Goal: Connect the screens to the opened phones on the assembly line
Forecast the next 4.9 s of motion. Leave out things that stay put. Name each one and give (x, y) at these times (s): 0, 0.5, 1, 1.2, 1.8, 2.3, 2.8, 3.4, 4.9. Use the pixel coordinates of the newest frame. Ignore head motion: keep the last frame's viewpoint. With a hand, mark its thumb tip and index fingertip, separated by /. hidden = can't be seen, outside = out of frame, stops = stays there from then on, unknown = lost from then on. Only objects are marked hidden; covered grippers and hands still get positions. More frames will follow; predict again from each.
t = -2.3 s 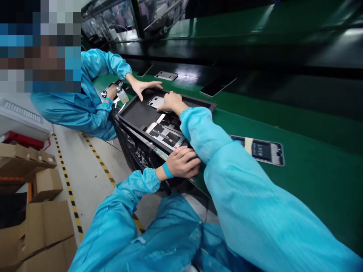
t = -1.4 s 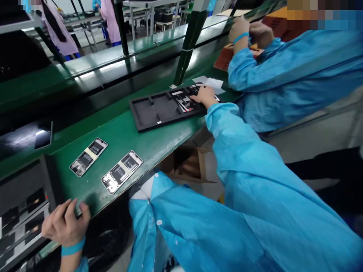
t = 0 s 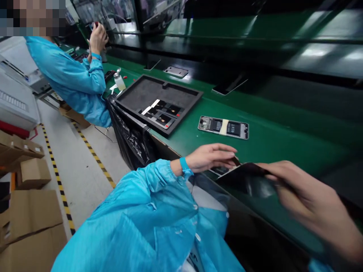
opened phone with taped battery: (226, 169) (226, 169) (223, 168) (222, 168) (223, 169) (228, 167) (233, 174) (234, 174) (226, 170)
black phone screen with flex cable: (250, 180) (259, 175) (289, 193) (287, 193) (287, 194) (283, 191) (275, 191) (270, 191) (277, 195)
left hand: (237, 156)/(233, 153) (233, 154)/(225, 150) (212, 166)/(215, 152) (208, 169)/(213, 156) (206, 167)/(215, 161) (210, 173)/(223, 152) (212, 174)/(231, 160) (216, 177)/(234, 159) (204, 170)/(213, 161)
right hand: (268, 177)/(249, 164) (253, 166)/(252, 153) (225, 165)/(218, 160) (224, 165)/(218, 162) (224, 166)/(218, 164) (247, 177)/(250, 158) (271, 204)/(279, 173) (266, 206)/(283, 171) (255, 205)/(256, 182)

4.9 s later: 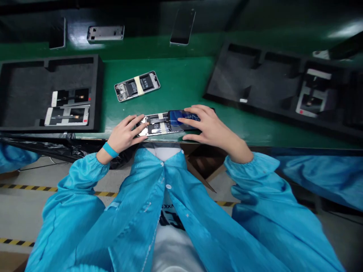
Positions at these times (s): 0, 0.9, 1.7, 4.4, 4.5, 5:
opened phone with taped battery: (160, 125) (169, 121) (168, 123) (157, 123) stops
black phone screen with flex cable: hidden hidden hidden (262, 74) (194, 132) (182, 124)
left hand: (146, 137)/(148, 124) (156, 135)/(163, 113) (152, 134)/(159, 110) unknown
right hand: (184, 138)/(179, 119) (201, 134)/(214, 94) (196, 132)/(195, 101) (305, 61)/(275, 71) (214, 105)/(198, 110) (184, 113)/(179, 116)

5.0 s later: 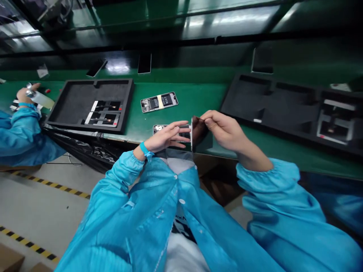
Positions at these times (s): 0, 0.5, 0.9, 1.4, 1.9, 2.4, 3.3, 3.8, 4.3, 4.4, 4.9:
opened phone with taped battery: (170, 131) (170, 131) (170, 131) (171, 135) (172, 135) (174, 135) (180, 135) (179, 135) stops
black phone screen with flex cable: (199, 132) (202, 128) (192, 131) (203, 131) (207, 131) (207, 132) (204, 132) (202, 132) (202, 134) (202, 135) (205, 135)
left hand: (183, 131)/(190, 129) (174, 123)/(172, 119) (172, 125)/(172, 121) (162, 132)/(163, 127) (160, 139)/(164, 131) (159, 140)/(165, 134) (168, 143)/(178, 126) (182, 149)/(184, 121) (183, 141)/(195, 123) (184, 142)/(194, 125) (183, 143)/(190, 122)
right hand: (201, 122)/(195, 127) (204, 118)/(200, 122) (187, 125)/(185, 121) (172, 132)/(168, 132) (173, 135)/(169, 135) (173, 135)/(169, 135) (205, 144)/(201, 121) (201, 146)/(199, 120) (230, 136)/(229, 116) (239, 134)/(240, 118) (248, 130)/(236, 120)

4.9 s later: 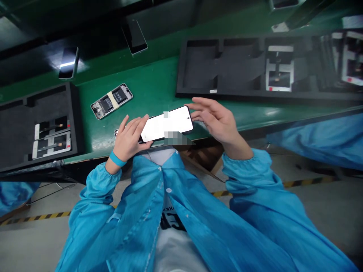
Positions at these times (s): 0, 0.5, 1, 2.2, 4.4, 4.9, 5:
opened phone with taped battery: (140, 133) (139, 133) (139, 133) (137, 140) stops
left hand: (150, 139)/(148, 116) (147, 143)/(143, 112) (137, 143)/(140, 119) (133, 143)/(133, 138) (43, 128)/(33, 111) (98, 156)/(102, 142) (121, 141)/(131, 134)
right hand: (199, 111)/(189, 99) (186, 110)/(183, 96) (174, 136)/(172, 108) (162, 136)/(154, 118) unknown

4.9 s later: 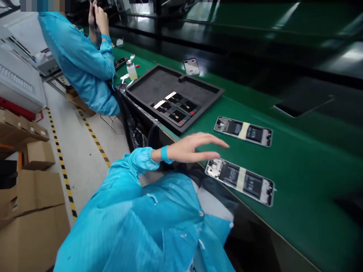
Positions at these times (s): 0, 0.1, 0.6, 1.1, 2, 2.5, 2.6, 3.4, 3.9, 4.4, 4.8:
opened phone with taped battery: (240, 180) (240, 180) (240, 180) (240, 180) (240, 180) (238, 176) (235, 175) (231, 175) stops
black phone screen with flex cable: hidden hidden (335, 245) outside (304, 206) (326, 226) (326, 225) (307, 210) (309, 209) stops
left hand: (223, 157)/(231, 150) (251, 170)/(261, 174) (295, 213)/(318, 223) (321, 234)/(325, 229) (260, 170)/(254, 166) (226, 179)/(230, 158) (219, 185)/(228, 159) (210, 181)/(222, 165) (203, 164)/(219, 168) stops

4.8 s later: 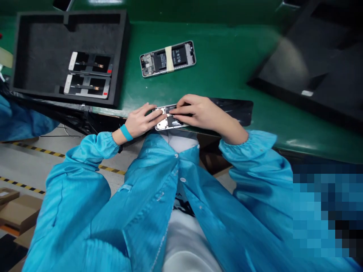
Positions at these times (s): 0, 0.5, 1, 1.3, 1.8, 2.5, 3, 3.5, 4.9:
opened phone with taped battery: (177, 117) (183, 115) (190, 114) (189, 113) (182, 110) (181, 115) (183, 110) stops
black phone screen with flex cable: (227, 112) (216, 110) (216, 109) (216, 109) (218, 112) (219, 111) (219, 110) stops
left hand: (155, 120)/(166, 116) (172, 133)/(177, 103) (171, 124)/(184, 101) (181, 127)/(190, 92) (188, 121)/(207, 95) (188, 120)/(200, 96) (187, 122)/(203, 94) (168, 121)/(185, 99) (169, 122)/(179, 100)
right hand: (174, 117)/(167, 114) (211, 128)/(209, 91) (213, 125)/(212, 92) (214, 126)/(211, 92) (246, 116)/(249, 83) (258, 130)/(265, 87) (230, 131)/(245, 88) (221, 127)/(224, 91) (221, 126)/(222, 95)

